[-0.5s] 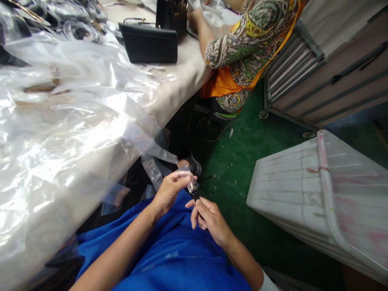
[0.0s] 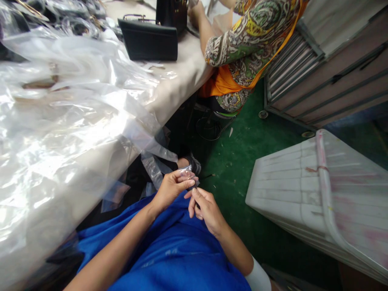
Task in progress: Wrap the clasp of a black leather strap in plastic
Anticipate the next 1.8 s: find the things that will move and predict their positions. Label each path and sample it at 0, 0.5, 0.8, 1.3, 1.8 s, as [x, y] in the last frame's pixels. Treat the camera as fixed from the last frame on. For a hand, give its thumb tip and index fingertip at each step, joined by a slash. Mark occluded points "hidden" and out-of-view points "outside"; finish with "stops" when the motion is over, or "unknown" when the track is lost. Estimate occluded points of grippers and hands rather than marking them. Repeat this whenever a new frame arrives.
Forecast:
black leather strap with metal clasp: [193, 185] [186, 186] [186, 183] [187, 188] [182, 194]
small clear plastic sleeve: [187, 173] [173, 164] [170, 160] [175, 174] [171, 173]
left hand: [196, 183]/[194, 175] [181, 166]/[182, 164] [184, 171]/[183, 170] [187, 189]/[185, 199] [175, 179]/[177, 191]
right hand: [195, 187]/[185, 196] [192, 197]/[190, 206] [191, 189]/[186, 194] [189, 188]/[185, 196] [186, 215]/[179, 199]

